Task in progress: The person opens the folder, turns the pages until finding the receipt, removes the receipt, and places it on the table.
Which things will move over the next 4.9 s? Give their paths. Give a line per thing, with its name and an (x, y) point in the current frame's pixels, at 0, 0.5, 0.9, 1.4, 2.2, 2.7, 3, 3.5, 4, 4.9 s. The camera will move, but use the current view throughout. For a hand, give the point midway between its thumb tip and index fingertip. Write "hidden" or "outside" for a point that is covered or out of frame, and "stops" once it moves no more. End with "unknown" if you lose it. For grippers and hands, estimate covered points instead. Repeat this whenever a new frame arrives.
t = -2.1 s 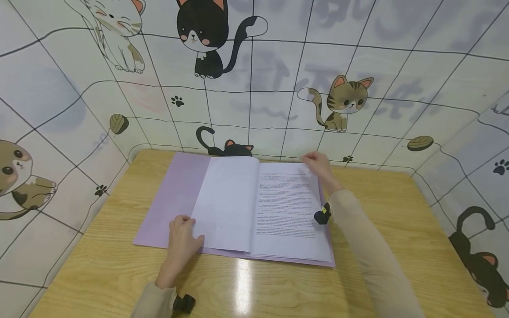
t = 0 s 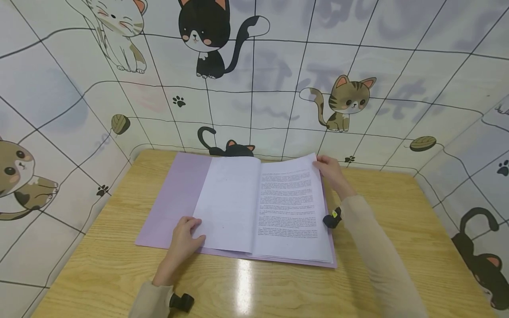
white printed page: (289, 207) (289, 205) (289, 204) (287, 201) (281, 197) (276, 196) (272, 195) (269, 193) (257, 196) (250, 197)
left hand: (205, 230) (205, 230) (205, 230) (205, 230) (205, 230) (205, 230) (205, 228) (217, 221) (234, 210) (251, 205)
right hand: (317, 161) (315, 163) (312, 169) (304, 172) (294, 174) (285, 168) (280, 169) (272, 168) (259, 170) (252, 169)

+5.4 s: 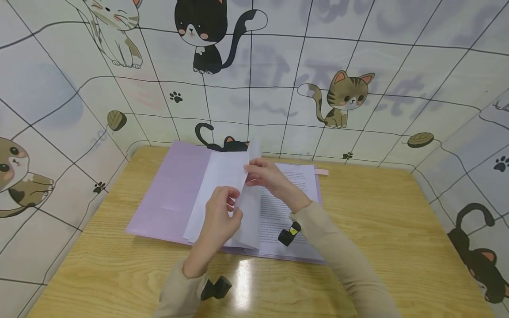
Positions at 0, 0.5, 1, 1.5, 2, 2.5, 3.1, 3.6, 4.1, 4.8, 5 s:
white printed page: (249, 198) (241, 194) (232, 196) (229, 198) stops
left hand: (240, 203) (220, 203) (207, 207) (200, 210) (199, 216) (198, 219) (203, 219) stops
right hand: (248, 169) (252, 170) (263, 172) (270, 174) (282, 171) (289, 167) (291, 166) (300, 158) (313, 152) (317, 153) (318, 153)

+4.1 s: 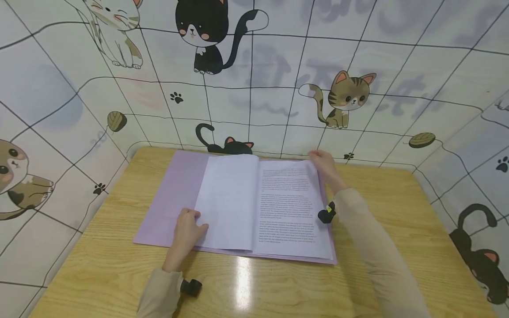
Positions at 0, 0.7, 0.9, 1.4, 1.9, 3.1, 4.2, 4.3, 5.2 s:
white printed page: (290, 208) (291, 208) (291, 207) (290, 206) (290, 202) (287, 198) (275, 191) (274, 190) (260, 191)
left hand: (205, 222) (205, 222) (205, 222) (205, 222) (206, 221) (206, 222) (206, 222) (206, 221) (228, 222)
right hand: (314, 153) (318, 154) (320, 154) (320, 154) (315, 160) (300, 175) (277, 176) (275, 175) (259, 174)

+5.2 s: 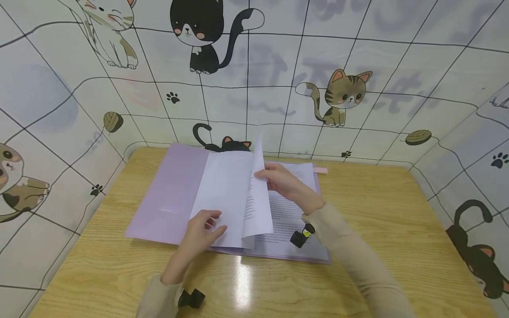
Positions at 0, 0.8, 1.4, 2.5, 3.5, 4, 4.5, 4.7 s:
white printed page: (258, 191) (249, 192) (245, 195) (231, 196) (227, 198) stops
left hand: (226, 222) (245, 207) (247, 209) (208, 212) (199, 218) (200, 220) (202, 222) (204, 222)
right hand: (256, 173) (244, 174) (239, 178) (247, 181) (274, 177) (289, 171) (301, 166) (304, 164)

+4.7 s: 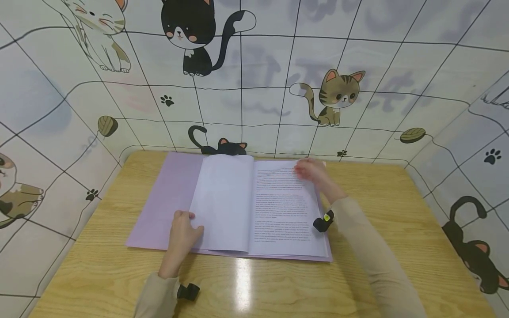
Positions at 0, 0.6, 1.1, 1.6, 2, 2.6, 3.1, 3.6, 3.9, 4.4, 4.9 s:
white printed page: (285, 208) (286, 207) (285, 207) (285, 206) (285, 203) (284, 201) (282, 197) (278, 195) (274, 193) (268, 193) (266, 193)
left hand: (200, 224) (202, 226) (203, 226) (203, 224) (202, 224) (203, 224) (203, 225) (202, 225) (203, 225) (203, 225) (213, 224)
right hand: (300, 164) (312, 155) (312, 155) (312, 157) (312, 158) (306, 162) (298, 165) (289, 170) (285, 170) (275, 170) (267, 168)

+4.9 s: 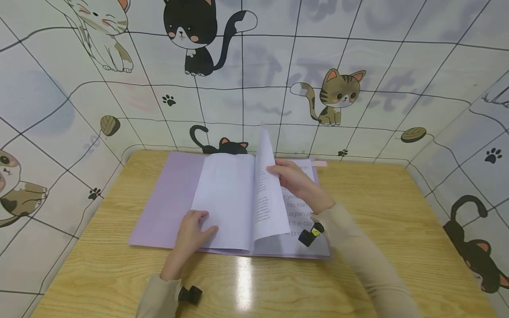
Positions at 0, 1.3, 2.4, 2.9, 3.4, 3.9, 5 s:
white printed page: (267, 190) (247, 192) (240, 197) (231, 196) (226, 198) (224, 201) (224, 202)
left hand: (215, 222) (251, 214) (222, 214) (206, 214) (199, 218) (196, 220) (196, 229)
right hand: (268, 167) (244, 171) (246, 173) (261, 174) (275, 173) (289, 170) (317, 157)

